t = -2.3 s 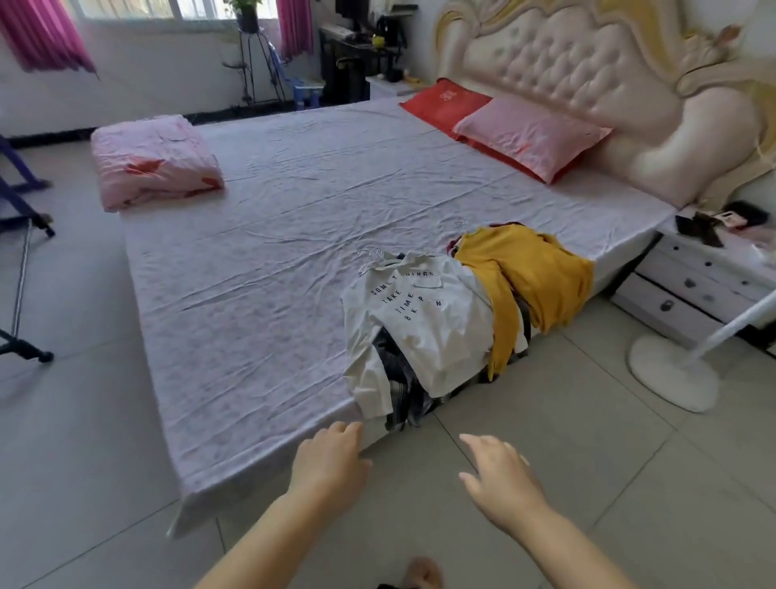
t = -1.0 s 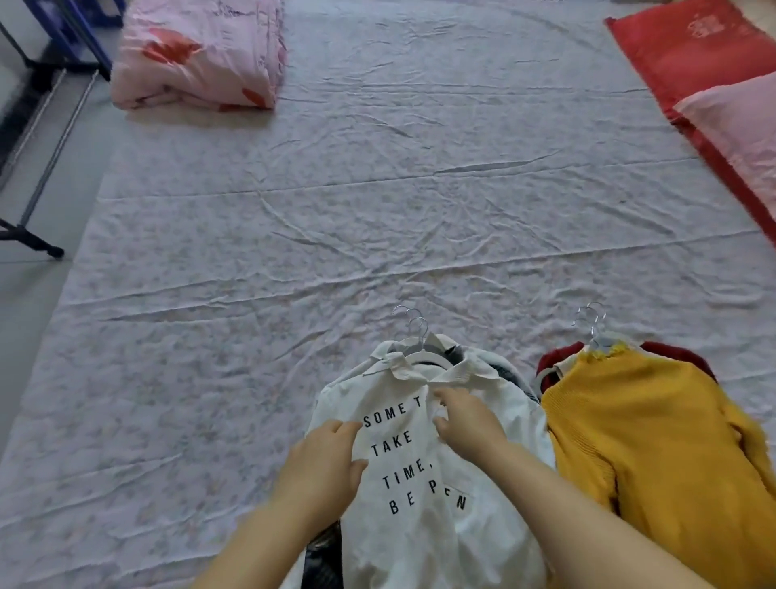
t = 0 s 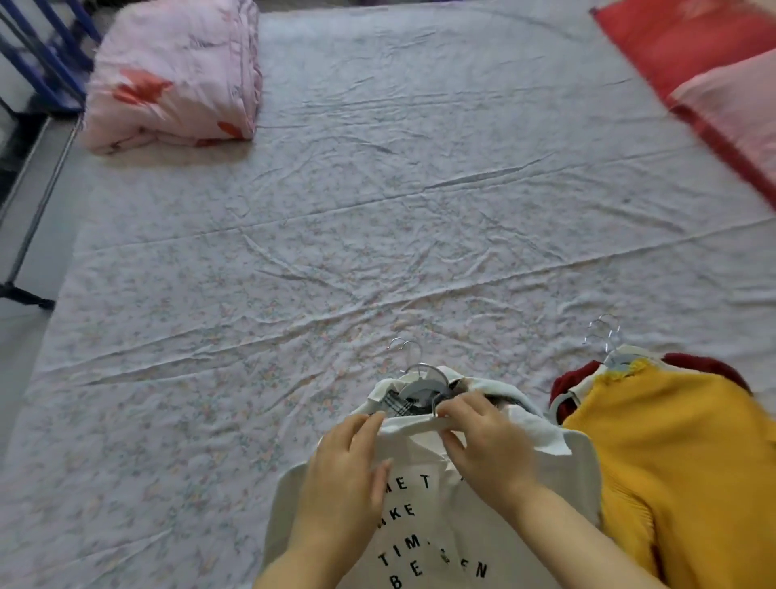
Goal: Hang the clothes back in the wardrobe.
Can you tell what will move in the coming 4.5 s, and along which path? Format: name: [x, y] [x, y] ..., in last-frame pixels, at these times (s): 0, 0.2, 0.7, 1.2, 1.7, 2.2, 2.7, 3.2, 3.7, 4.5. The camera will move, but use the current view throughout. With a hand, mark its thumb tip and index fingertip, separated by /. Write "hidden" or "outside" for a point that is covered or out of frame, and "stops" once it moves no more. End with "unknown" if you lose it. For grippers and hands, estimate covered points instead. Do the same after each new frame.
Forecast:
white shirt with black lettering: [434, 522] [459, 568] outside hidden hidden hidden hidden hidden hidden hidden
left hand: [391, 440]/[385, 391] [424, 553]/[422, 486] unknown
right hand: [443, 431]/[439, 418] [478, 542]/[478, 523] unknown

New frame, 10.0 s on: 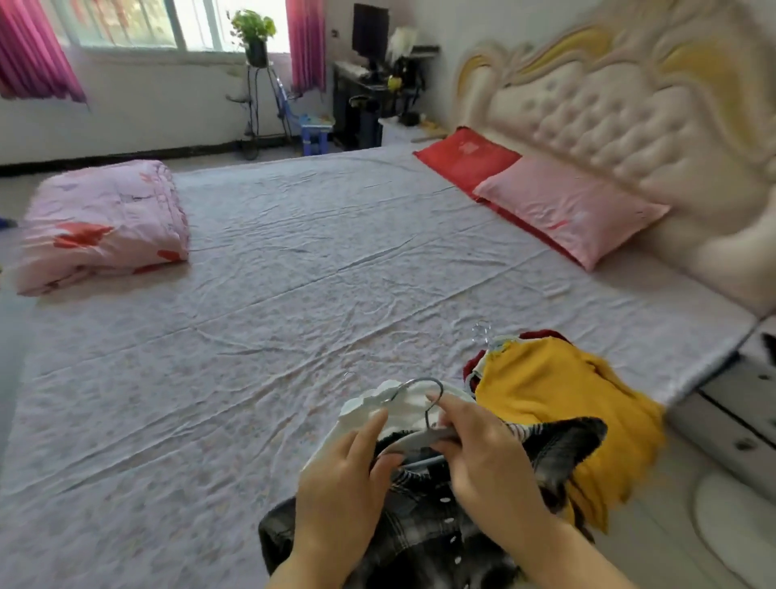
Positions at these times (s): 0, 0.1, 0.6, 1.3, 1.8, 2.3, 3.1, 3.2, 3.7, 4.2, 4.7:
black and white plaid shirt: [430, 528] [447, 568] hidden hidden hidden hidden hidden hidden hidden hidden hidden
left hand: [403, 460]/[392, 410] [439, 483]/[423, 431] unknown
right hand: [437, 449]/[425, 395] [471, 484]/[475, 421] unknown

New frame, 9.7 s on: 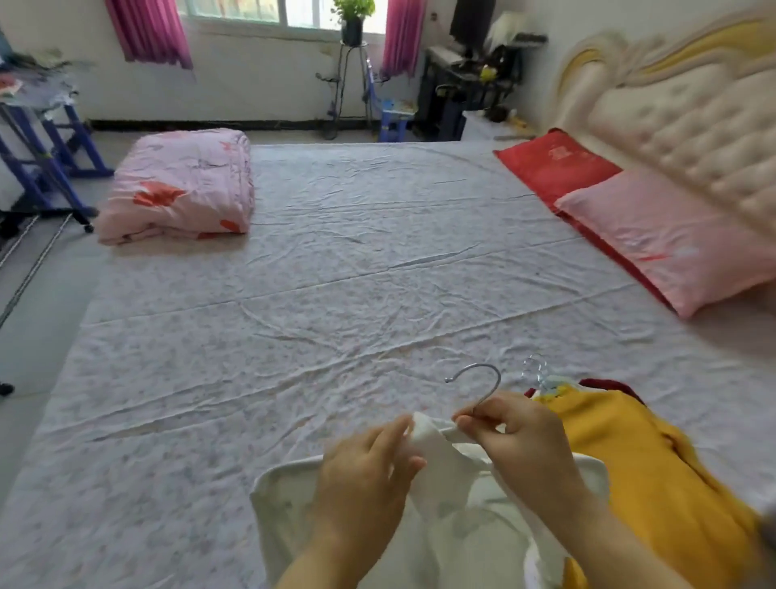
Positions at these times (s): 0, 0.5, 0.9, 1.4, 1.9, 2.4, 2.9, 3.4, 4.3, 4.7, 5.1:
plain white shirt: [443, 528] outside hidden hidden hidden hidden hidden hidden hidden hidden hidden

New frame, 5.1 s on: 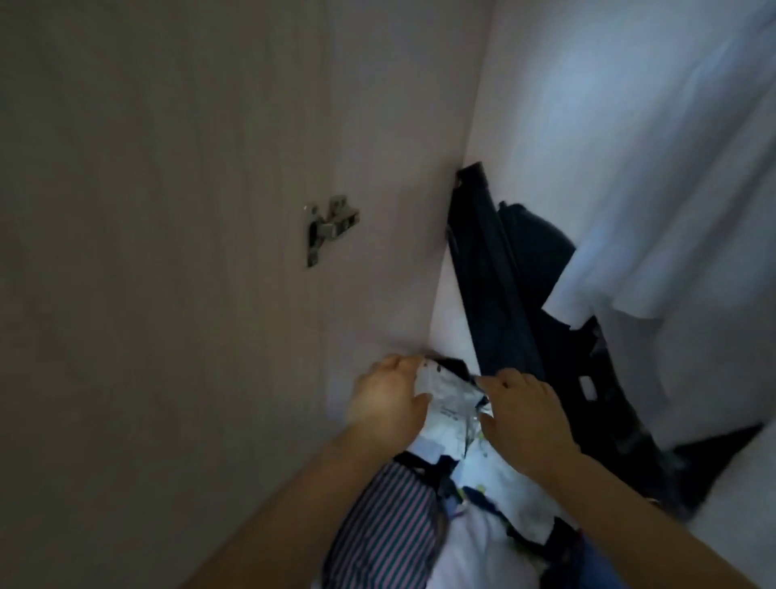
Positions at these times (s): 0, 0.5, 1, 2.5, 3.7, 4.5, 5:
left hand: [428, 380]/[421, 339] outside unknown
right hand: [475, 423]/[474, 383] outside outside unknown

